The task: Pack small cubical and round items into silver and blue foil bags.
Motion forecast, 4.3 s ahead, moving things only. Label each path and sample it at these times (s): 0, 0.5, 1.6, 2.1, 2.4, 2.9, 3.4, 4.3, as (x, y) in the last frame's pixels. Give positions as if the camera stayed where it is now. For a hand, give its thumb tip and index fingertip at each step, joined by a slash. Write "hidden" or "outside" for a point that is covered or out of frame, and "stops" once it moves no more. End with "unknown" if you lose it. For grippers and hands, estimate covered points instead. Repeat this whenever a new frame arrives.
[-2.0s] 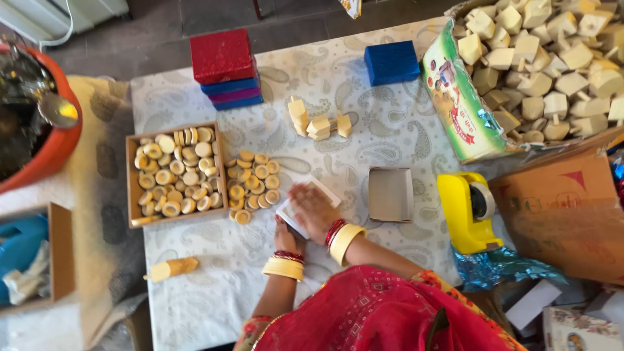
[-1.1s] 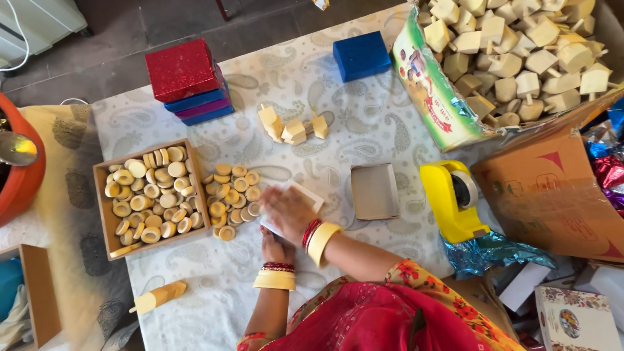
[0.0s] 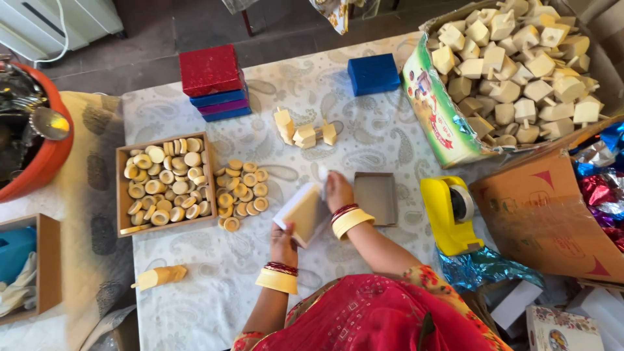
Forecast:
small white box tray: (302, 213) (311, 227) (322, 226) (304, 236) (307, 237) (294, 239) (305, 229) (302, 236)
white wiping cloth: (323, 174) hidden (303, 200) (292, 221) (299, 202) (278, 230) hidden hidden
left hand: (290, 221)/(288, 213) (324, 237)/(319, 224) (326, 257)/(323, 227) (318, 248)/(310, 233) (317, 258)/(311, 241) (321, 246)/(317, 228) (316, 243)/(307, 231) (311, 247)/(303, 236)
right hand: (328, 175)/(327, 170) (298, 205)/(290, 188) (308, 188)/(301, 191) (297, 218)/(290, 216) (305, 196)/(296, 195) (283, 231)/(282, 223) (298, 206)/(298, 204) (297, 218)/(302, 220)

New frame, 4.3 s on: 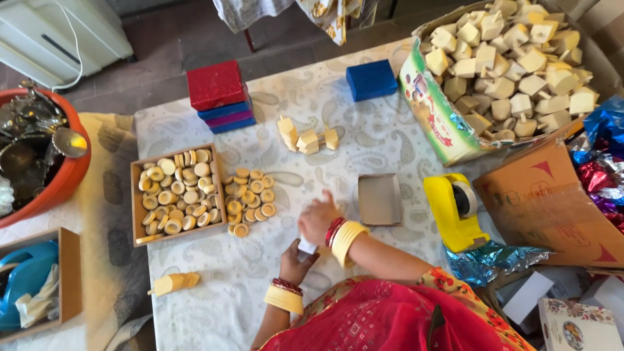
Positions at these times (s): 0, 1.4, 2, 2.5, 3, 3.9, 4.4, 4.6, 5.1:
small white box tray: (308, 243) (323, 228) (298, 236) (296, 226) (311, 227) (304, 206) (313, 207) stops
printed box lid with grey inside: (379, 200) (379, 200) (379, 200) (379, 200) (379, 200) (379, 200) (379, 200) (377, 203) (363, 203)
white wiping cloth: hidden (324, 212) (322, 238) (303, 219) (326, 229) (357, 243) (404, 228) (401, 224) (367, 238)
left hand: (317, 254)/(310, 243) (329, 242)/(319, 235) (268, 225)/(293, 211) (260, 219)/(291, 204) (283, 221)/(298, 207) (280, 203)/(289, 192) (367, 231)/(361, 211) (383, 245)/(386, 225) (335, 214)/(342, 205)
right hand: (301, 225)/(307, 226) (320, 199)/(329, 205) (314, 224)/(314, 233) (306, 251)/(301, 235) (308, 221)/(304, 214) (360, 240)/(350, 225) (409, 223)/(406, 217) (406, 220)/(405, 209) (369, 237)/(367, 230)

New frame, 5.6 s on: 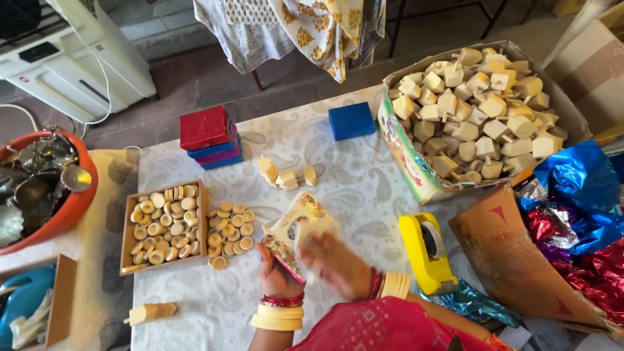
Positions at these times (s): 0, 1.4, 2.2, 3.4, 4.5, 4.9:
printed box lid with grey inside: (300, 234) (308, 255) (300, 262) (324, 279) (308, 232) (332, 245)
white wiping cloth: (312, 232) (311, 295) hidden hidden (384, 257) (381, 265)
left hand: (256, 246)/(288, 220) (272, 260)/(313, 234) (270, 266)/(288, 215) (305, 267)/(327, 260) (293, 235)/(315, 216) (347, 244)/(316, 231)
right hand: (316, 273)/(306, 258) (319, 288)/(303, 283) (330, 264)/(319, 258) (325, 280)/(323, 279) (373, 262)/(375, 257) (354, 273)/(352, 256)

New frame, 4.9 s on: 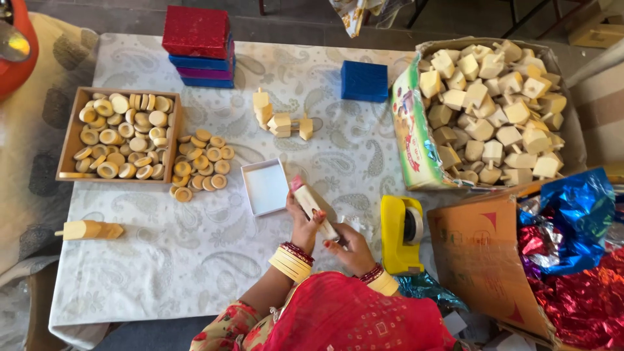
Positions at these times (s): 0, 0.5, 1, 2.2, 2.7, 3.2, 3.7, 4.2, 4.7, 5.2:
small white box tray: (266, 187) (268, 187) (286, 182) stops
printed box lid with grey inside: (313, 210) (338, 186) (341, 182) stops
wooden spinning top: (281, 122) (281, 122) (281, 122) (270, 182) (291, 177) (292, 186) (297, 182) stops
left hand: (324, 211)/(294, 188) (292, 212)/(269, 201) (274, 214)/(257, 190) (274, 212)/(266, 191) (271, 213)/(266, 192) (270, 211)/(266, 190) (270, 211)/(267, 191) (270, 211)/(266, 190) (270, 212)/(266, 191) (271, 212)/(260, 194)
right hand: (325, 242)/(326, 225) (345, 210)/(351, 190) (317, 168)/(317, 141) (279, 186)/(268, 173) (295, 187)/(288, 169) (309, 188)/(285, 187) (290, 189)/(294, 168) (287, 187)/(288, 168) (274, 184)/(287, 178) (308, 137)/(315, 119)

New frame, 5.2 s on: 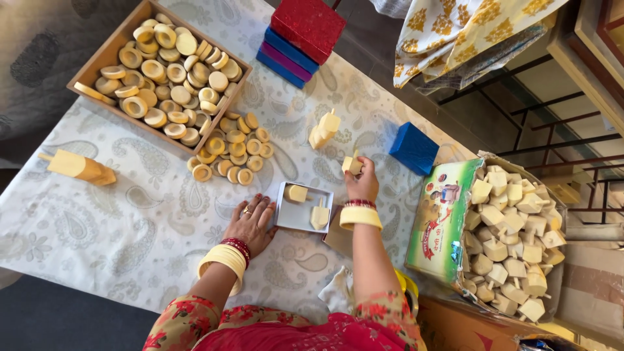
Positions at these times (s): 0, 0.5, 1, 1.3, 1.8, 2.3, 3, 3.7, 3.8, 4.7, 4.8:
wooden spinning top: (352, 166) (302, 217) stops
round wooden disc: hidden hidden hidden hidden hidden hidden hidden (310, 183) (311, 182) (316, 207) (316, 207)
left hand: (275, 228)/(272, 204) (275, 228)/(270, 206) (276, 227)/(272, 208) (277, 225)/(271, 207) (277, 222)/(272, 203) (264, 206)/(264, 186) (281, 174)/(278, 157) (305, 209)/(313, 200) (307, 205)/(310, 201) (302, 176)/(301, 174) (298, 183)/(297, 175)
right hand: (343, 171)/(357, 157) (308, 228)/(303, 206) (349, 222)/(348, 201) (304, 221)/(305, 206) (306, 209)/(314, 198) (352, 257)/(352, 251) (307, 293)/(309, 282) stops

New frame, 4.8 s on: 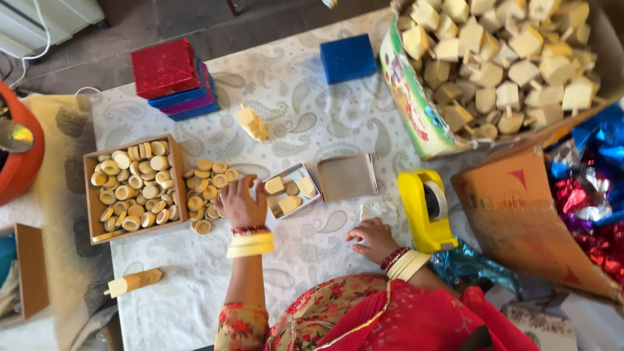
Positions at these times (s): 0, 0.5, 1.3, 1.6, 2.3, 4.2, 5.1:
small white box tray: (290, 190) (290, 190) (290, 190) (290, 190) (293, 190) (278, 197) (278, 197)
wooden spinning top: (274, 185) (274, 185) (274, 185) (274, 185) (279, 185) (263, 195) (263, 195)
left hand: (263, 183)/(258, 178) (311, 210)/(297, 187) (303, 199)/(278, 179) (285, 192)/(278, 179) (286, 191)/(274, 182) unknown
right hand: (354, 249)/(350, 241) (361, 247)/(357, 240) (363, 245)/(358, 237) (347, 229)/(343, 221) (301, 209)/(290, 201) (596, 198)/(613, 184) (369, 206)/(368, 202)

